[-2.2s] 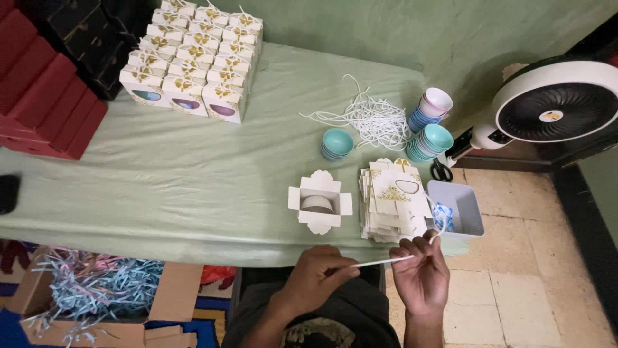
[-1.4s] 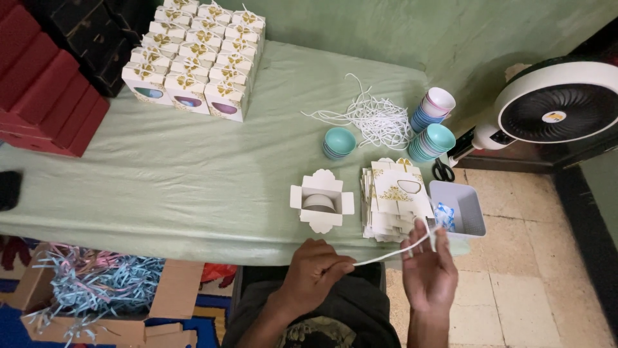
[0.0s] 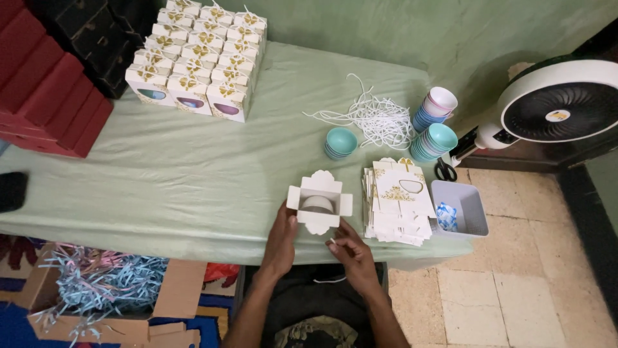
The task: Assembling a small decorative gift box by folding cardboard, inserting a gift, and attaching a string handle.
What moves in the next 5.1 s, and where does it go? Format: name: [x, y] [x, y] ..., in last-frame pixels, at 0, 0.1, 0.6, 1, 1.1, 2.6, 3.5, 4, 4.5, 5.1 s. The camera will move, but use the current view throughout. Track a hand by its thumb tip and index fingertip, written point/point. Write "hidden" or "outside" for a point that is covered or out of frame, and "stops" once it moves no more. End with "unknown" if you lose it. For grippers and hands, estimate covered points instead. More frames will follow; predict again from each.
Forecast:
open white cardboard gift box with a bowl inside: [320, 203] [316, 212] [309, 212] [304, 210] [305, 210] [320, 214] stops
left hand: [291, 217]/[295, 193] [288, 216]/[293, 194] [335, 243]/[328, 221] [318, 228]/[318, 228] [318, 228]/[318, 229] [331, 236]/[333, 238] stops

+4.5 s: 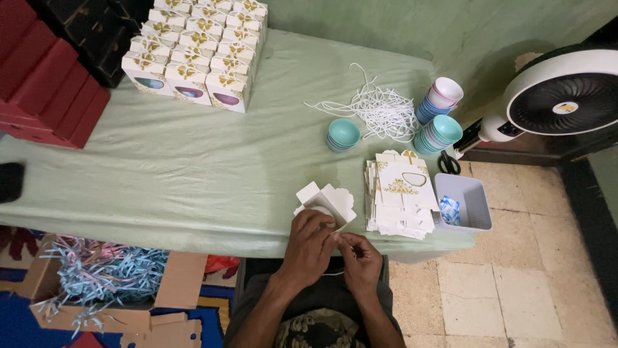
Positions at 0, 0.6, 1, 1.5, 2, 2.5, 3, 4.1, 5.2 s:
white string handle: [337, 273] [337, 272] [337, 273] [336, 273] [335, 273] [335, 273] [336, 274] [331, 260] [333, 259]
left hand: [335, 232]/[336, 235] [335, 232]/[336, 235] [335, 232]/[336, 234] [336, 232]/[342, 227] [326, 230]/[335, 221] [333, 228]/[335, 230] [335, 230]/[332, 231] [304, 197]/[309, 204] [301, 196]/[310, 204]
right hand: [339, 240]/[340, 235] [338, 240]/[341, 238] [339, 239]/[342, 237] [339, 238]/[341, 235] [342, 239]/[342, 234] [346, 238]/[346, 234] [335, 207]/[331, 202] [319, 204]/[321, 205] [320, 209]/[320, 210]

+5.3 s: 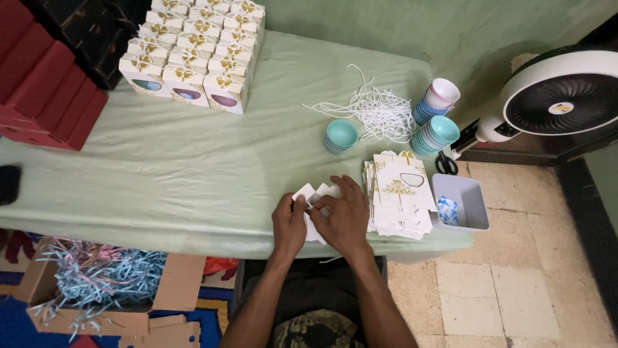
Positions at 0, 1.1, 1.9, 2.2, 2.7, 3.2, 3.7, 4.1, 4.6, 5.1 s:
open white cardboard gift box with a bowl inside: [315, 212] [315, 210] [315, 212] [316, 213] [319, 217] [317, 217] [320, 224] [320, 224] [317, 223] [318, 219]
white string handle: [331, 259] [328, 259] [331, 258] [330, 258] [342, 255] [338, 256] [342, 258] [343, 257] [325, 201] [338, 254]
right hand: [317, 209]/[317, 209] [316, 207]/[317, 208] [317, 209]/[314, 206] [314, 206]/[311, 203] [315, 204]/[314, 202] [311, 204]/[310, 201] [312, 212]/[313, 208] [309, 213]/[311, 209] [315, 199]/[311, 196] [317, 205]/[312, 202]

